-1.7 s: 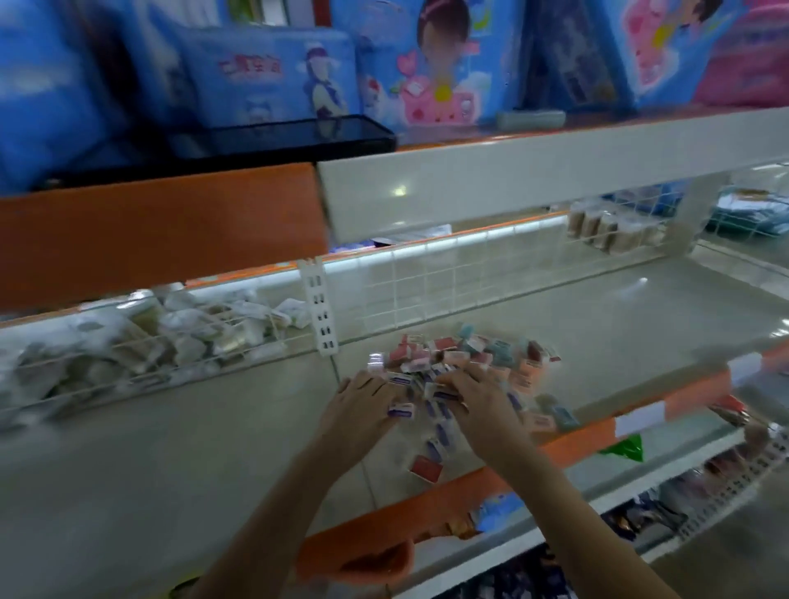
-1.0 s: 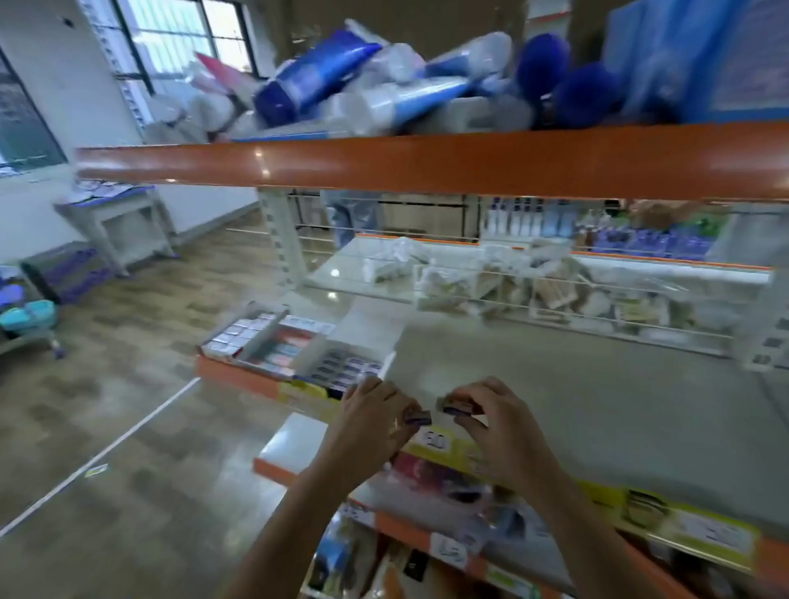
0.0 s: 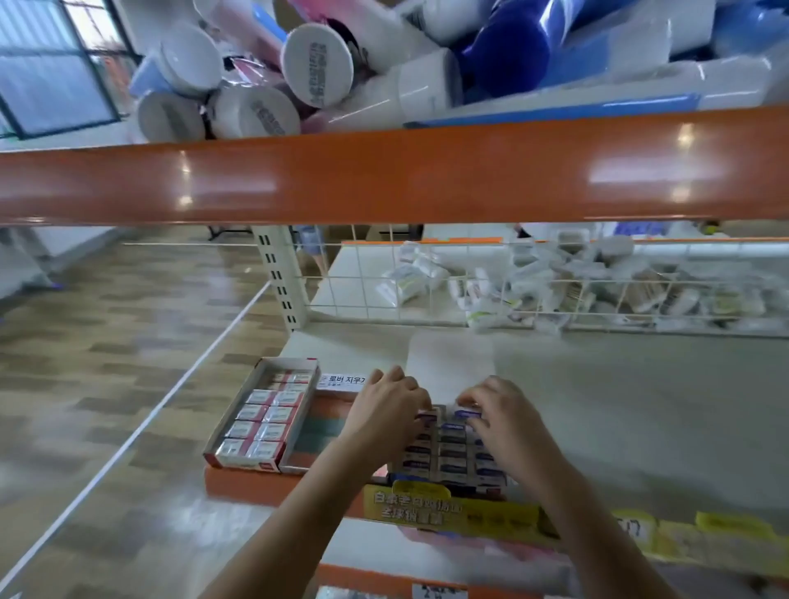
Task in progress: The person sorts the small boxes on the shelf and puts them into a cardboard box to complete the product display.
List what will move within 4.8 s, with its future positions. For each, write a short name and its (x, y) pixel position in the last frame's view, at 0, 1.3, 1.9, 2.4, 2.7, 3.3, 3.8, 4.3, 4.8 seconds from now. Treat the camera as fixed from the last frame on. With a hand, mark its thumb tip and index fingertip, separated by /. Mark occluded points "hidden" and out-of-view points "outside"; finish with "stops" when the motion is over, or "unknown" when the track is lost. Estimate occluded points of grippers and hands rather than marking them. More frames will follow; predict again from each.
red and white boxed eraser: hidden hidden hidden hidden hidden hidden outside outside (688, 586)
blue and white boxed eraser: hidden hidden hidden hidden hidden hidden outside outside (744, 555)
left hand: (434, 410)/(433, 397) (416, 403)/(411, 407) (644, 443)/(634, 418) outside outside outside outside outside (636, 568)/outside
right hand: (465, 409)/(453, 395) (453, 410)/(442, 408) (672, 459)/(677, 434) outside outside outside outside outside (723, 556)/(701, 530)

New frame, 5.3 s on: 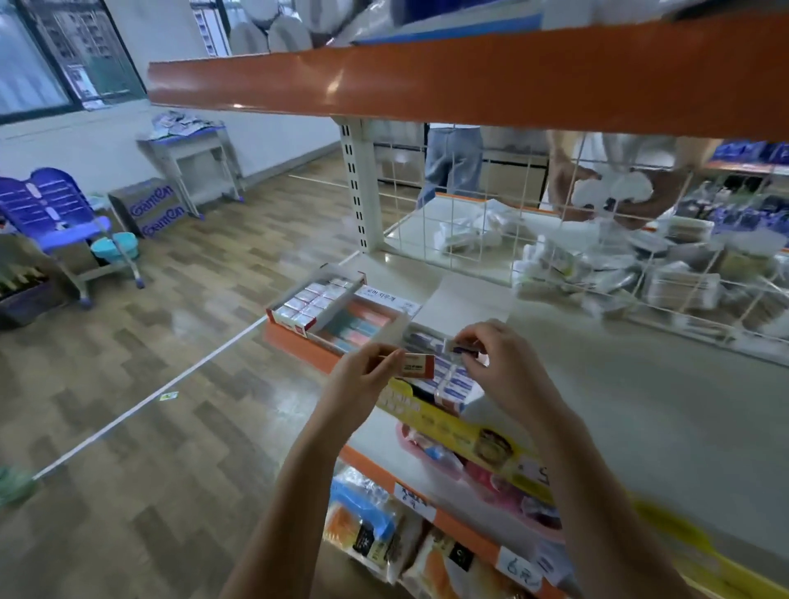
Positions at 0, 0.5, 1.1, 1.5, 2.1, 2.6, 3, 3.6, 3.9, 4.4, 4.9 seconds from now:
red and white boxed eraser: (415, 366) (416, 322) (413, 306) (391, 291) (333, 273) (335, 279) (335, 279) hidden hidden hidden hidden
left hand: (403, 350)/(411, 356) (408, 316)/(412, 316) (412, 299)/(416, 301) (395, 285)/(400, 287) (337, 270)/(340, 269) (340, 276)/(345, 276) (341, 278)/(352, 272) (509, 329)/(533, 307) (771, 522)/outside outside outside
right hand: (465, 353)/(456, 340) (470, 348)/(464, 344) (468, 351)/(467, 345) (470, 342)/(470, 333) (348, 295)/(356, 289) (347, 291)/(354, 290) (351, 287)/(358, 288) (528, 340)/(556, 321) outside outside outside

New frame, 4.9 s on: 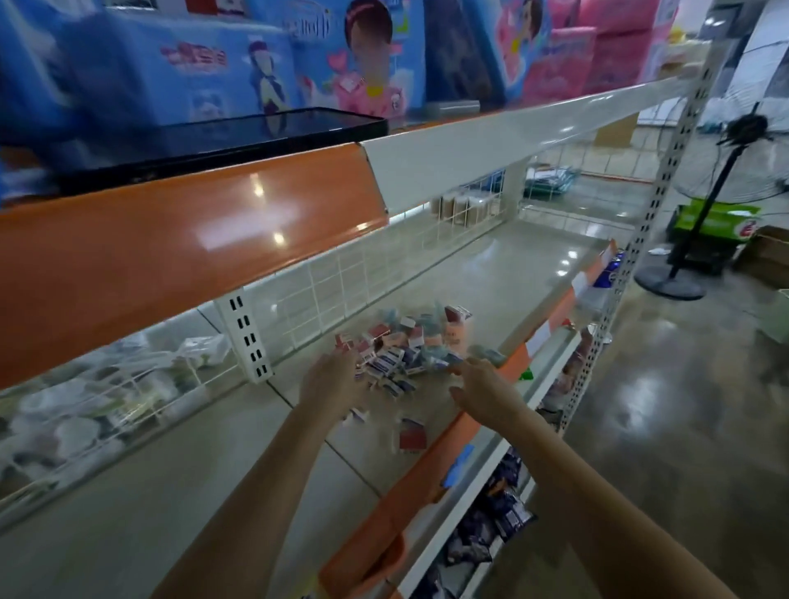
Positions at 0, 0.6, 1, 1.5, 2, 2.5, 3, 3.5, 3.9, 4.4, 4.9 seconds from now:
red and white boxed eraser: hidden hidden (360, 378) (264, 469) outside hidden hidden hidden hidden hidden hidden
blue and white boxed eraser: hidden (447, 370) (434, 357) (318, 431) outside hidden hidden hidden hidden hidden hidden
left hand: (367, 370)/(359, 355) (364, 365)/(359, 353) (373, 368)/(363, 352) (227, 475)/(263, 492) unknown
right hand: (451, 386)/(447, 366) (442, 368)/(440, 358) (432, 362)/(423, 351) (322, 451)/(307, 437) outside unknown

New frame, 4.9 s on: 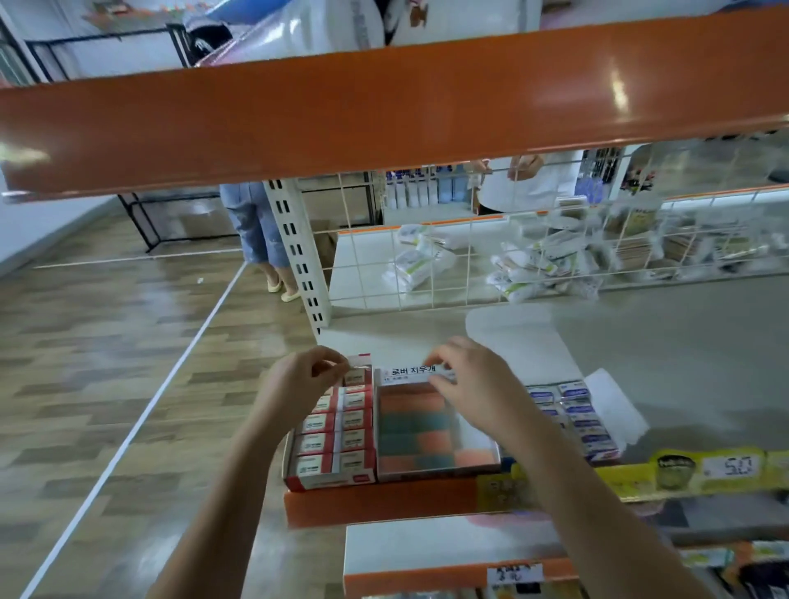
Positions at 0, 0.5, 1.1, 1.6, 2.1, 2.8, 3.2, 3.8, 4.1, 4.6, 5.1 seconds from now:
red and white boxed eraser: (354, 377) (318, 380) (326, 383) hidden hidden hidden hidden hidden hidden hidden hidden
left hand: (349, 365)/(348, 363) (316, 364)/(314, 364) (326, 367)/(324, 372) (575, 328)/(562, 320) outside outside outside outside outside outside outside
right hand: (426, 367)/(420, 356) (363, 387)/(368, 377) (365, 384)/(366, 372) (574, 349)/(568, 327) outside outside outside outside outside outside outside

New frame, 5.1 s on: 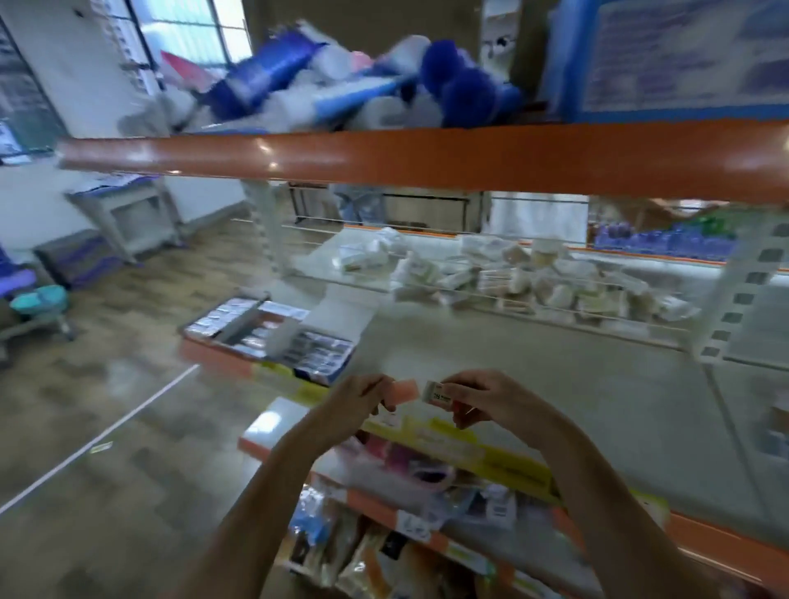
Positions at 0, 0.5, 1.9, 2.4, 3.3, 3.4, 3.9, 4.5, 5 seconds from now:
orange eraser: (402, 392) (251, 354) (225, 288) (220, 290) (244, 295) (252, 303) (276, 334) (276, 343) hidden
red and white boxed eraser: (439, 395) (274, 338) (235, 290) (238, 292) stops
left hand: (385, 382)/(398, 394) (238, 350)/(244, 362) (220, 284)/(224, 288) (216, 286)/(219, 288) (240, 290)/(245, 291) (249, 296)/(256, 298) (272, 331)/(283, 334) (275, 339)/(288, 340) (273, 340)/(286, 340)
right hand: (442, 388)/(436, 395) (279, 333)/(275, 340) (242, 289)/(246, 286) (248, 292)/(250, 293) (278, 297)/(289, 294) (284, 305)/(299, 300) (291, 327)/(288, 337) (294, 327)/(292, 337) (296, 329)/(284, 336)

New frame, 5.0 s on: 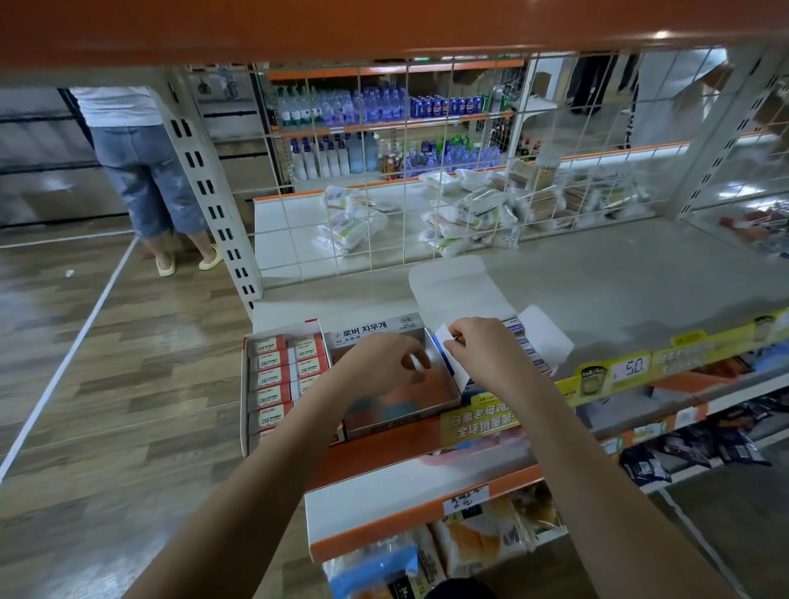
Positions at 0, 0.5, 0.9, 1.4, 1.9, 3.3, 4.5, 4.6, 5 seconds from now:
teal eraser: hidden hidden hidden hidden hidden outside (712, 390) (670, 401) (490, 372)
orange eraser: hidden hidden hidden hidden hidden outside (735, 352) (702, 358) (521, 328)
left hand: (423, 371)/(429, 362) (424, 369)/(429, 363) (448, 316)/(447, 317) (682, 307)/(665, 288) outside outside (692, 398)/(724, 395) (650, 412)/(680, 407) (472, 380)/(487, 376)
right hand: (450, 338)/(466, 352) (433, 337)/(442, 348) (480, 307)/(481, 298) (696, 315)/(688, 292) outside outside (735, 363)/(737, 335) (702, 370)/(704, 341) (529, 339)/(518, 317)

